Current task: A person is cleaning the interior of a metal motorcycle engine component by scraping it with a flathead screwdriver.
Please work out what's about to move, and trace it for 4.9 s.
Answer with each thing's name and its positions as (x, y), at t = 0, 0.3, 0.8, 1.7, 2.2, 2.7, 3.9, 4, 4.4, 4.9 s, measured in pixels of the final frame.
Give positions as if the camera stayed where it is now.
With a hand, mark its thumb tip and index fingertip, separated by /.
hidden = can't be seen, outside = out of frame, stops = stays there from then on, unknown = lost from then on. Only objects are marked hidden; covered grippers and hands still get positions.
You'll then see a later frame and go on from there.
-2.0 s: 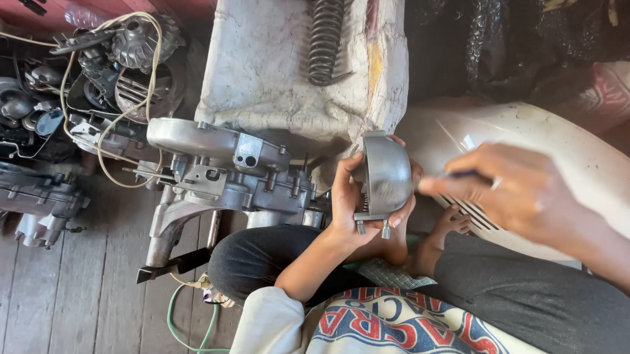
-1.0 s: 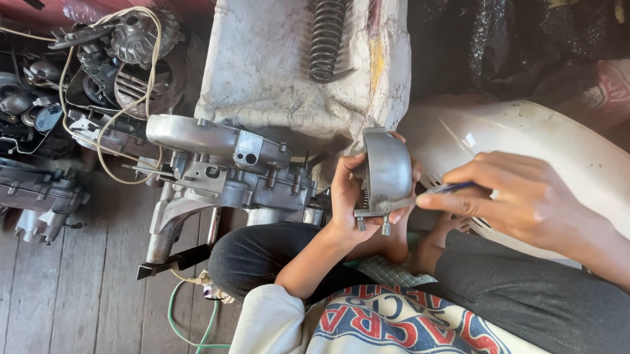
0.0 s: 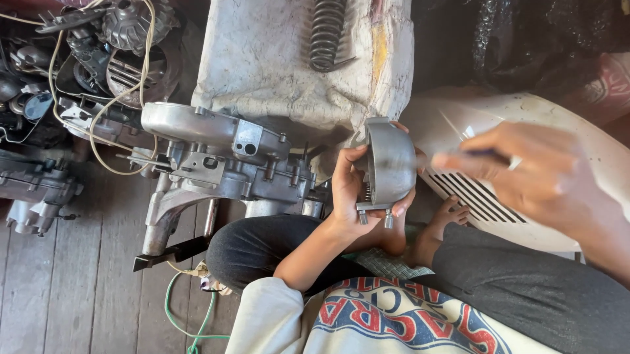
dark-handled toothbrush: (448, 157) (446, 168) (432, 183) (436, 184) (460, 150) (454, 157) (453, 161) (441, 180) (448, 169) (440, 176)
left hand: (362, 150)/(401, 130) (365, 149)/(406, 130) (364, 147)/(405, 127) (357, 148)/(399, 121) (357, 148)/(397, 121) (355, 148)/(396, 125) (347, 145)/(394, 126) stops
right hand: (470, 162)/(440, 159) (473, 175)/(441, 173) (455, 197)/(422, 193) (465, 198)/(431, 191) (497, 160)/(450, 147) (498, 167)/(446, 155) (487, 174)/(443, 162) (467, 196)/(429, 187) (479, 179)/(438, 168) (468, 191)/(429, 180)

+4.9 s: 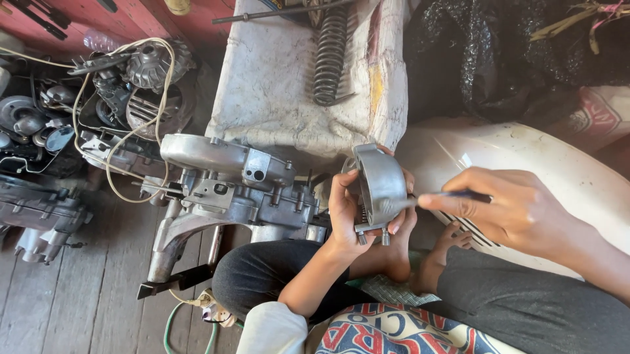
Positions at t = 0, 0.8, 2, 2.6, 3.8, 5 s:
dark-handled toothbrush: (433, 199) (442, 187) (434, 204) (437, 198) (438, 188) (442, 182)
right hand: (460, 212)/(423, 202) (471, 197)/(436, 185) (460, 221)/(425, 207) (464, 214)/(430, 200) (467, 201)/(427, 188) (477, 199)/(433, 182)

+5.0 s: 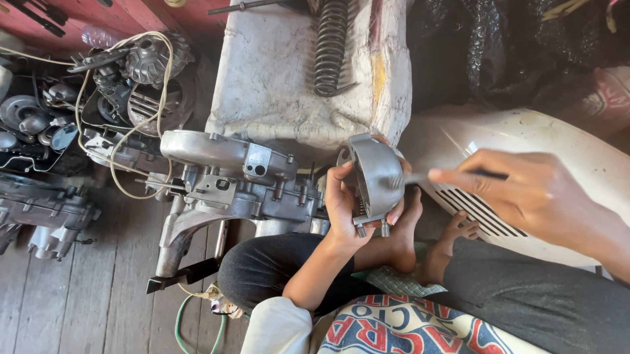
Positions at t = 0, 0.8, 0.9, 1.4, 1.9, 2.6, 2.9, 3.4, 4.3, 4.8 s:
dark-handled toothbrush: (444, 175) (446, 172) (443, 177) (450, 159) (443, 176) (437, 183) (431, 196) (440, 176) (428, 193) (444, 172)
left hand: (346, 166)/(379, 139) (346, 165)/(390, 148) (346, 166)/(387, 142) stops
right hand: (481, 191)/(435, 175) (483, 185)/(437, 173) (476, 191)/(433, 179) (483, 174)/(441, 155) (479, 188)/(435, 173) (462, 195)/(425, 181) (464, 212)/(420, 198) (464, 189)/(428, 176) (460, 204)/(416, 194) (478, 184)/(434, 169)

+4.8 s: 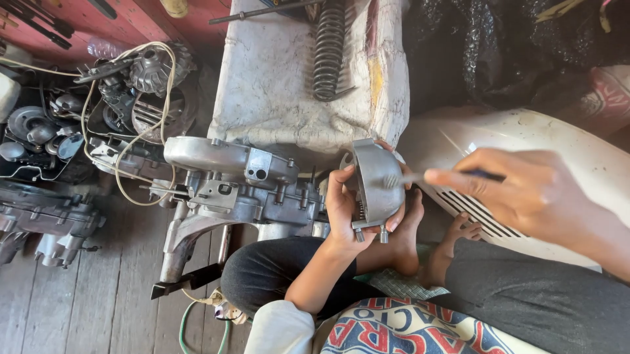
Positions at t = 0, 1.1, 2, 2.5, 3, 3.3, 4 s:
dark-handled toothbrush: (442, 176) (447, 168) (444, 176) (447, 184) (429, 216) (439, 207) (436, 208)
right hand: (475, 187)/(431, 173) (487, 181)/(435, 165) (473, 188)/(434, 177) (470, 194)/(439, 185) (454, 220)/(414, 221) (464, 220)/(427, 206) (467, 227)/(419, 209)

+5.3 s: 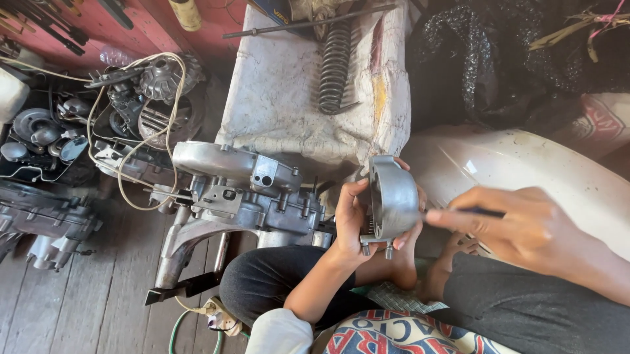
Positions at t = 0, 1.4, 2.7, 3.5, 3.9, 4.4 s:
silver metal engine cover: (392, 202) (400, 210) (402, 218) stops
dark-handled toothbrush: (444, 214) (460, 209) (463, 226) (463, 207) (463, 223) (464, 207)
left hand: (364, 181)/(406, 166) (366, 201)/(411, 174) (366, 210)/(418, 181) (366, 208)/(415, 183) (370, 210)/(420, 188) (371, 207)/(421, 187)
right hand: (467, 231)/(431, 218) (488, 224)/(452, 208) (477, 246)/(449, 228) (489, 222)/(456, 208) (486, 235)/(451, 226) (486, 223)/(451, 209)

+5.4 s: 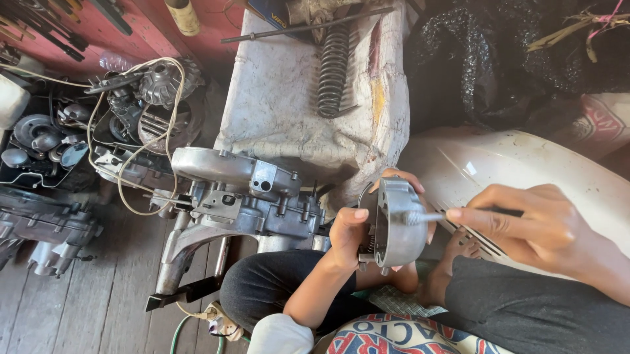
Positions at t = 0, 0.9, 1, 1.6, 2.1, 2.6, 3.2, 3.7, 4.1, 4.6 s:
dark-handled toothbrush: (463, 213) (459, 227) (448, 245) (447, 239) (456, 218) (441, 239) (449, 238) (460, 203) (450, 235) (459, 191)
right hand: (483, 227)/(452, 215) (473, 241)/(445, 228) (466, 252)/(436, 248) (467, 250)/(437, 243) (476, 232)/(446, 222) (467, 244)/(433, 245) (468, 245)/(437, 240) (488, 215)/(449, 204) (472, 246)/(437, 238) (487, 204)/(448, 189)

